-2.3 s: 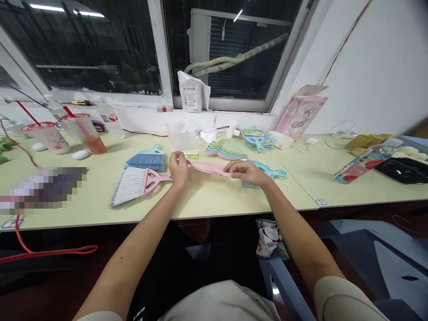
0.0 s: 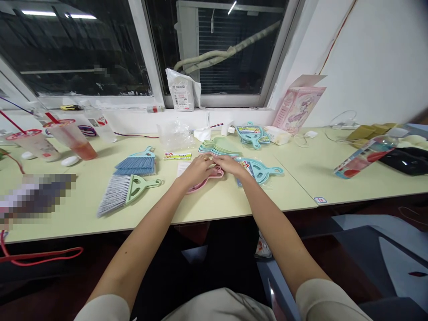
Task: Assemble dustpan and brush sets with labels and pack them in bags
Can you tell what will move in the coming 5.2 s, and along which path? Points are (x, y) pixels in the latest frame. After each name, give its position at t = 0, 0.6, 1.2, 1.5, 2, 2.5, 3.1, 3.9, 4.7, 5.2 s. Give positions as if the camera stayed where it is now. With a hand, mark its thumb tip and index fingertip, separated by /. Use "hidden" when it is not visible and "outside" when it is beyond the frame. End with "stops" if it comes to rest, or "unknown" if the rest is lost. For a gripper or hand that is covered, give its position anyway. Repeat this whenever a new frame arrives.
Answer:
pink dustpan: (201, 182) (195, 178) (195, 165) (193, 165) (192, 165) (194, 166) (194, 165) (195, 166) (195, 168) (198, 177)
right hand: (210, 160)/(212, 166) (214, 171)/(216, 171) (219, 161)/(213, 157) (218, 162)/(211, 157) (210, 162)/(211, 158) (211, 161)/(213, 160) (208, 164)/(212, 161) (210, 162)/(213, 160) (211, 159)/(212, 159) (218, 169)/(214, 170)

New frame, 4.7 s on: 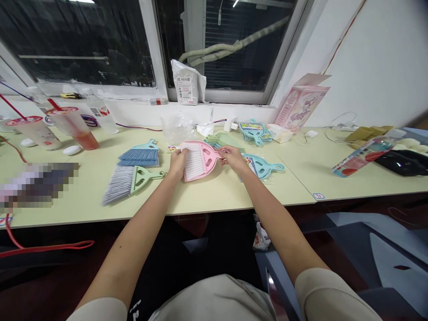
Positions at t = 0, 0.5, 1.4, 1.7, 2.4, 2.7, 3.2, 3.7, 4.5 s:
pink dustpan: (199, 160) (201, 170) (210, 177) (209, 177) (213, 171) (213, 170) (212, 171) stops
pink brush with white bristles: (201, 160) (202, 169) (209, 176) (209, 176) (213, 170) stops
yellow-green paper label: hidden (183, 149) (183, 149) (180, 149) (202, 171) (201, 169) (204, 173) stops
left hand: (188, 150)/(188, 153) (186, 155)/(186, 151) (196, 157)/(197, 156) (191, 152)/(195, 151) (201, 166)/(205, 167) (198, 170)/(204, 162) (201, 174)/(207, 166) (201, 175)/(207, 166) (170, 135)/(167, 130)
right hand: (215, 152)/(217, 152) (222, 163)/(217, 164) (224, 158)/(223, 161) (224, 159)/(222, 163) (228, 158)/(227, 158) (228, 158)/(227, 158) (228, 159)/(226, 159) (227, 160)/(226, 160) (220, 156)/(222, 162)

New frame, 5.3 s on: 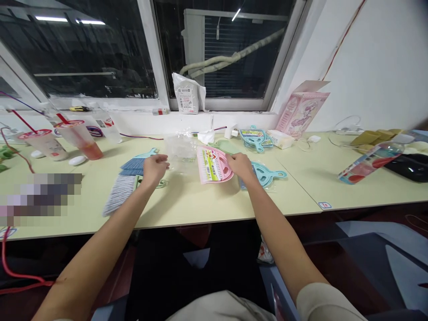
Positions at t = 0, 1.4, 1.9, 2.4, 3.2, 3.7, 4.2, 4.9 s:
pink dustpan: (215, 166) (217, 165) (216, 165) (210, 167) (200, 170) (180, 164) (149, 175) (175, 172)
pink brush with white bristles: (217, 166) (218, 165) (218, 166) (212, 167) (202, 170) (182, 163) (152, 175) (177, 172)
yellow-green paper label: (211, 166) (214, 166) (214, 166) (208, 168) (197, 170) (176, 163) (148, 176) (173, 172)
clear plastic bag: hidden hidden hidden (182, 148) (197, 179) (203, 177) stops

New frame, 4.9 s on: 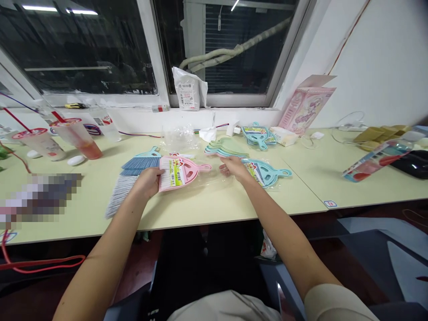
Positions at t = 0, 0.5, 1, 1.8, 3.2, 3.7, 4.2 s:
pink dustpan: (179, 172) (191, 166) (199, 167) (203, 167) (207, 186) (207, 191) (205, 194)
pink brush with white bristles: (181, 172) (193, 165) (201, 167) (205, 167) (209, 186) (209, 192) (207, 196)
yellow-green paper label: (177, 172) (189, 165) (197, 167) (198, 168) (199, 185) (197, 188) (199, 189)
clear plastic bag: (204, 176) (204, 168) (207, 169) (205, 169) (207, 187) (205, 191) (204, 193)
left hand: (170, 167)/(171, 160) (180, 166)/(184, 157) (184, 165)/(187, 161) (186, 167)/(188, 164) (192, 174)/(198, 175) (193, 177)/(193, 181) (194, 180)/(192, 184)
right hand: (221, 158)/(222, 162) (220, 156)/(221, 155) (220, 163)/(219, 158) (223, 157)/(218, 157) (224, 162)/(225, 169) (207, 180)/(204, 182) (210, 179)/(205, 178)

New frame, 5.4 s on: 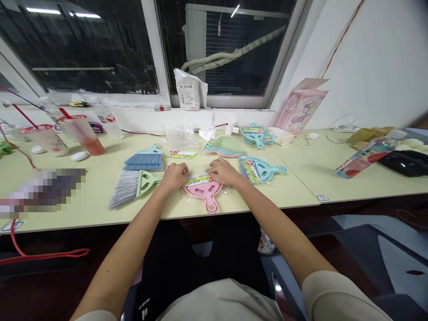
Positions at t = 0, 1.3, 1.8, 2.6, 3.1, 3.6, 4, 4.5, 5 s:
pink dustpan: (203, 187) (207, 188) (208, 189) (210, 190) (210, 190) (210, 191) (210, 189) (210, 188) (214, 183)
pink brush with white bristles: (204, 189) (208, 189) (210, 191) (211, 192) (211, 192) (212, 192) (211, 191) (211, 189) (215, 185)
yellow-green paper label: (200, 180) (203, 181) (204, 182) (205, 184) (205, 183) (206, 183) (207, 181) (208, 181) (211, 178)
clear plastic bag: (203, 187) (206, 188) (207, 189) (209, 190) (209, 190) (209, 191) (209, 189) (208, 188) (213, 183)
left hand: (188, 174)/(188, 173) (188, 176)/(200, 176) (190, 182)/(206, 183) (197, 184)/(205, 186) (198, 184)/(204, 183) (199, 182)/(203, 184) (198, 182)/(203, 183) (197, 182)/(203, 183) (193, 180)/(198, 181)
right hand: (210, 173)/(206, 173) (217, 170)/(209, 172) (215, 171)/(210, 175) (208, 176)/(210, 172) (207, 177)/(209, 173) (207, 176)/(207, 172) (218, 173)/(217, 167) (219, 171)/(223, 175) (226, 166)/(227, 170)

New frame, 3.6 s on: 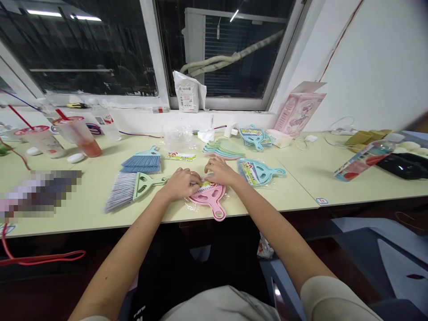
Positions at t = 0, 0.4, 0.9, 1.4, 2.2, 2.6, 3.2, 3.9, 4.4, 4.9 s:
pink dustpan: (209, 193) (208, 192) (208, 190) (212, 186) (213, 185) (213, 185) (213, 184) (209, 184) (247, 164) (255, 170)
pink brush with white bristles: (210, 195) (210, 194) (209, 192) (214, 188) (214, 187) (214, 186) (215, 185) (210, 185) (249, 164) (257, 170)
yellow-green paper label: (205, 185) (206, 184) (206, 183) (209, 181) (209, 180) (209, 179) (208, 178) (202, 184) (240, 164) (248, 171)
clear plastic bag: (207, 193) (207, 192) (207, 190) (211, 186) (211, 185) (212, 185) (212, 184) (207, 186) (246, 165) (254, 172)
left hand: (197, 185)/(202, 187) (196, 185)/(201, 186) (195, 185)/(202, 186) (191, 183)/(196, 183) (189, 180)/(194, 183) (191, 179)/(192, 185) (189, 180)/(193, 183) (178, 173)/(184, 168) (178, 171)/(182, 167) unknown
right hand: (205, 179)/(206, 174) (217, 175)/(216, 170) (218, 174)/(222, 178) (225, 169)/(225, 173) (224, 167)/(224, 170) (223, 166)/(224, 169) (220, 162)/(226, 166) (231, 192)/(223, 186) (268, 166)/(263, 168) (275, 169)/(270, 170)

